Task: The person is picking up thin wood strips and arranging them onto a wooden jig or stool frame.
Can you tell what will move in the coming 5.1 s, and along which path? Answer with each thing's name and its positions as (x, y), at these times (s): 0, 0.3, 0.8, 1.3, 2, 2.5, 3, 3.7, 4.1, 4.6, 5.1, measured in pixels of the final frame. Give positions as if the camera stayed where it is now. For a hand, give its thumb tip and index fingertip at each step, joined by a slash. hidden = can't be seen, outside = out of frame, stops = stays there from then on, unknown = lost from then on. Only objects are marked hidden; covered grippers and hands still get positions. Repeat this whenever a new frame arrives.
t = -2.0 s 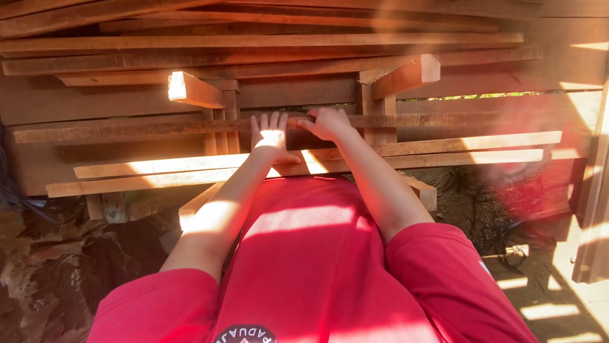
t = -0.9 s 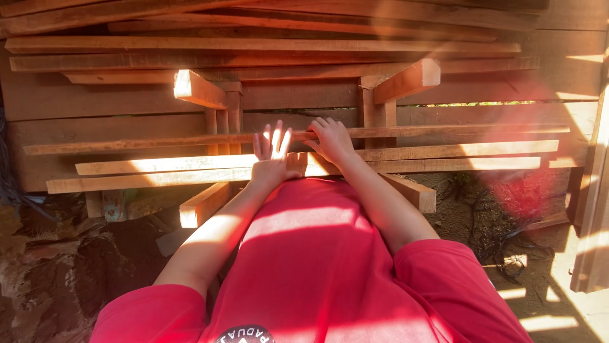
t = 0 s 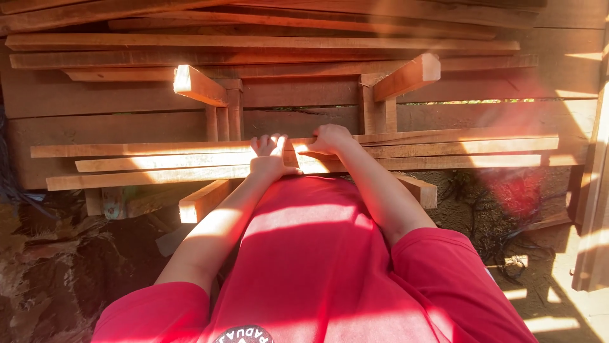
thin wood strip: (266, 42) (266, 42) (266, 42) (266, 42) (266, 42) (271, 33) (279, 22) (314, 82) (301, 96) (306, 104) (307, 115)
left hand: (300, 176)/(285, 138) (301, 175)/(284, 138) (300, 175)/(285, 137) (300, 175)/(285, 136) (303, 160)/(291, 135) (252, 51)/(238, 25) (239, 36)/(231, 26) (251, 108)/(250, 78) (274, 109)/(271, 91) (276, 117)/(277, 103) (306, 160)/(292, 106)
right hand: (305, 148)/(316, 142) (306, 148)/(323, 142) (305, 148)/(323, 142) (305, 147)/(323, 142) (307, 122)/(320, 128) (328, 54)/(337, 26) (341, 32)/(348, 12) (373, 110)/(379, 67) (336, 104)/(338, 87) (326, 112)/(328, 99) (308, 111)/(315, 109)

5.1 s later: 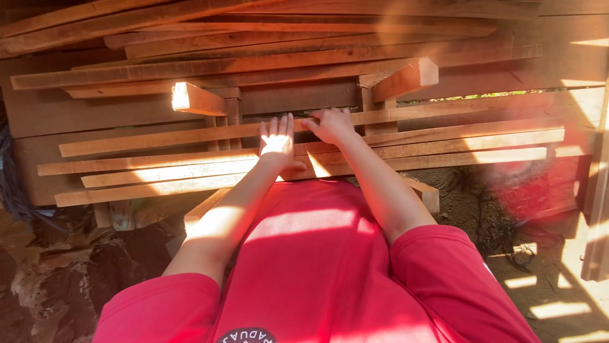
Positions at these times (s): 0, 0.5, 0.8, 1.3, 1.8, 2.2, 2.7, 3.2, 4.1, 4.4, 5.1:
thin wood strip: (304, 125) (302, 134) (300, 134) (295, 118) (296, 135) (295, 134) (295, 134) (298, 133) (303, 172) (302, 171) (292, 181)
left hand: (306, 169)/(289, 116) (302, 182)/(286, 134) (296, 182)/(286, 134) (299, 182)/(289, 138) (299, 181)/(289, 136) (299, 180)/(292, 135) (296, 181)/(291, 135) (294, 146)/(278, 120) (282, 183)/(284, 166) (280, 182)/(283, 164) (284, 189)/(279, 179)
right hand: (306, 121)/(313, 117) (303, 133)/(310, 126) (301, 134)/(309, 127) (306, 127)/(311, 116) (298, 138)/(308, 130) (294, 142)/(311, 126) (293, 141)/(311, 127) (300, 139)/(312, 125) (314, 180)/(319, 167) (319, 178)/(325, 167) (318, 181)/(323, 171)

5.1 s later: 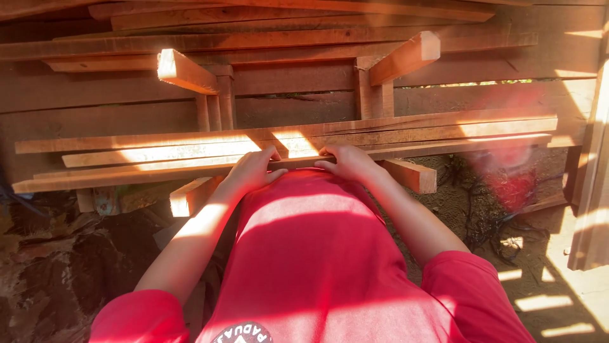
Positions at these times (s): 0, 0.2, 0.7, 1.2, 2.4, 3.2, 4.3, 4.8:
thin wood strip: (291, 164) (291, 157) (298, 157) (300, 158) (302, 157) (307, 157) (305, 156) (302, 155)
left hand: (283, 172)/(277, 162) (282, 169)/(284, 150) (280, 168)/(284, 149) (282, 168)/(285, 151) (288, 169)/(287, 152) (298, 165)/(291, 155) (294, 168)/(292, 149) (294, 165)/(292, 146)
right hand: (318, 165)/(323, 156) (322, 166)/(324, 148) (325, 165)/(326, 151) (322, 168)/(326, 153) (311, 128)/(312, 119) (328, 165)/(328, 153) (306, 127)/(314, 128) (311, 124)/(315, 127)

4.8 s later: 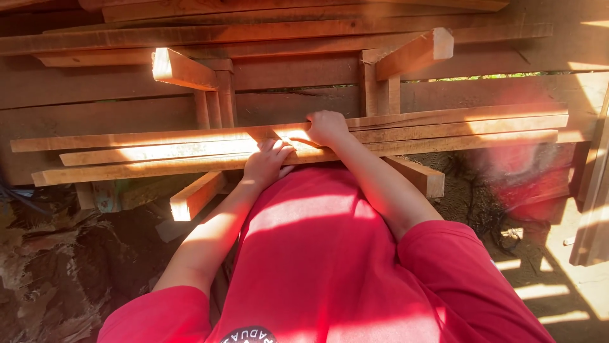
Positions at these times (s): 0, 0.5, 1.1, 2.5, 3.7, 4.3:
thin wood strip with a dark side: (259, 31) (259, 31) (264, 17) outside (294, 92) (296, 87)
left hand: (292, 167)/(290, 148) (296, 131)/(285, 125) (267, 51)/(258, 31) (264, 4)/outside (281, 109)/(272, 89) (284, 106)/(274, 88)
right hand: (309, 124)/(313, 127) (308, 129)/(309, 127) (309, 54)/(321, 41) outside (312, 103)/(311, 85) (312, 103)/(314, 82)

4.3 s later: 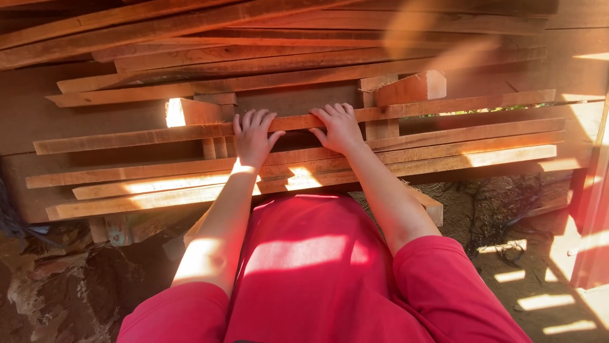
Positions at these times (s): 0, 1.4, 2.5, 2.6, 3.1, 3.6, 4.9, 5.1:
thin wood strip: (295, 156) (295, 156) (295, 156) (295, 156) (295, 156) (295, 156) (282, 153) (284, 152)
thin wood strip with a dark side: (295, 122) (291, 138) (290, 131) (290, 134) (284, 136) (290, 154) (288, 165) (290, 164)
left hand: (283, 133)/(273, 116) (286, 169)/(290, 154) (303, 170)/(303, 151) (311, 167)/(307, 155) (300, 169)/(300, 152) (292, 164)/(285, 143) (293, 191)/(287, 161) (291, 191)/(286, 161)
right hand: (310, 131)/(312, 111) (304, 143)/(315, 130) (296, 139)/(305, 124) (298, 143)/(305, 130) (296, 145)/(308, 132) (300, 167)/(298, 146) (288, 161)/(313, 155) (289, 162)/(314, 154)

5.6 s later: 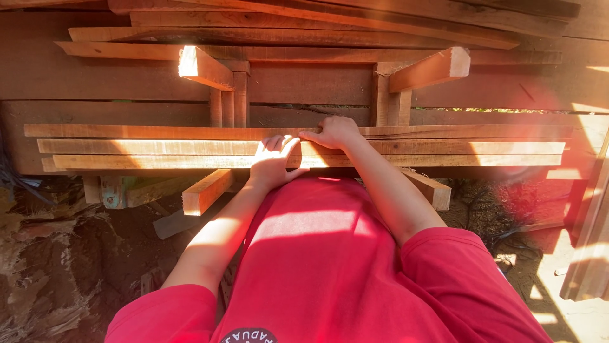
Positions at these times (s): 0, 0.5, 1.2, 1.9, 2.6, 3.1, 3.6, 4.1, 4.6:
bunch of long wood strips: hidden hidden hidden hidden hidden outside (314, 17) (308, 24) (308, 24)
left hand: (307, 169)/(297, 139) (301, 75)/(297, 70) outside outside unknown
right hand: (301, 135)/(323, 135) (328, 61)/(335, 58) outside outside unknown

